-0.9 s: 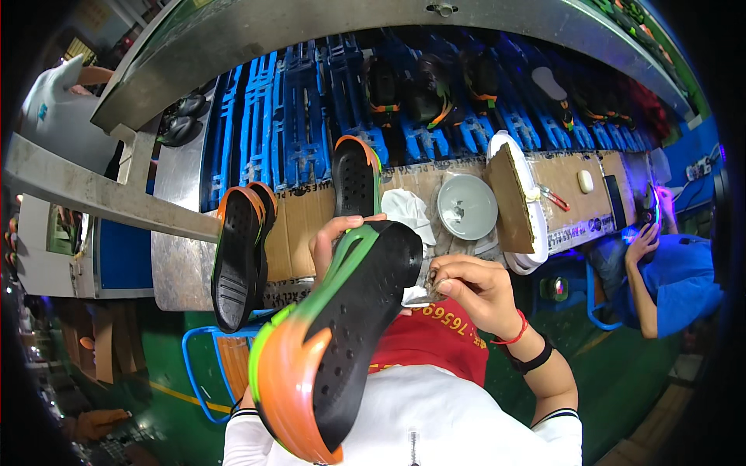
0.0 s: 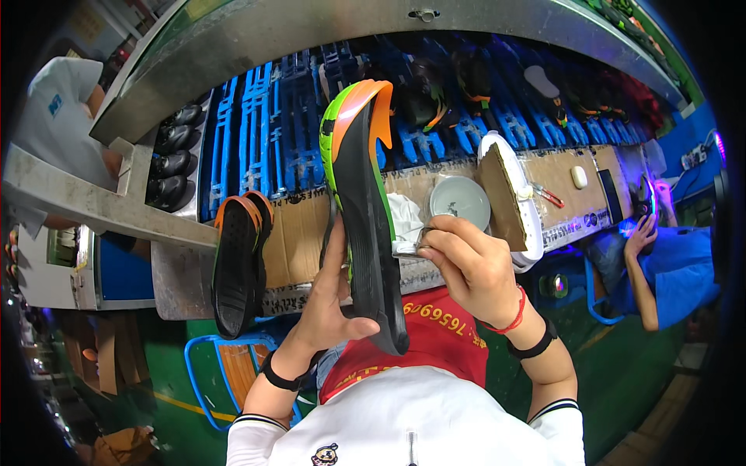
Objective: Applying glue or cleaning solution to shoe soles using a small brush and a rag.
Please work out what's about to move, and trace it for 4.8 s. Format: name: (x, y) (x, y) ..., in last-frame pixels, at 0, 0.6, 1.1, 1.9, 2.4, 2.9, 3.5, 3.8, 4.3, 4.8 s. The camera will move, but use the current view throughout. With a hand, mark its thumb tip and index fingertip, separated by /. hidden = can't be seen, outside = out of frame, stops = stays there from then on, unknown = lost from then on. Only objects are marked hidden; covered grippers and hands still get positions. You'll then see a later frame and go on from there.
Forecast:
black shoe sole with orange and green trim: (364, 216) (369, 208) outside outside outside outside hidden hidden hidden hidden
black shoe sole with orange and green trim: (237, 266) (237, 266) hidden hidden hidden (292, 233) (314, 232) (316, 226) (331, 239) (336, 233)
small brush with white cloth tip: (413, 250) (429, 249) (519, 238) hidden hidden hidden (456, 216) (459, 220) (430, 263) (432, 278)
right hand: (427, 250)/(430, 241) (445, 250)/(449, 239) (540, 247)/(542, 241) (445, 264)/(445, 255) (442, 250)/(445, 244) (456, 235)/(465, 231) (458, 219)/(464, 217) (466, 223)/(473, 220) (444, 268)/(446, 257) (449, 279)/(450, 268)

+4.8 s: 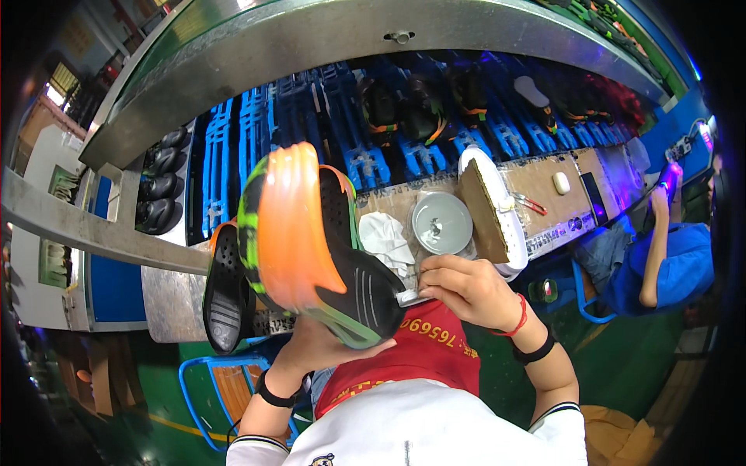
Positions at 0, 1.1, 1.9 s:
black shoe sole with orange and green trim: (315, 256) (298, 260) (324, 361)
small brush with white cloth tip: (410, 295) (406, 288) (391, 325)
left hand: (391, 345)/(377, 300) (382, 361)/(354, 285) (278, 323)/(316, 298)
right hand: (427, 296)/(427, 284) (425, 297)/(425, 284) (410, 317)/(407, 309)

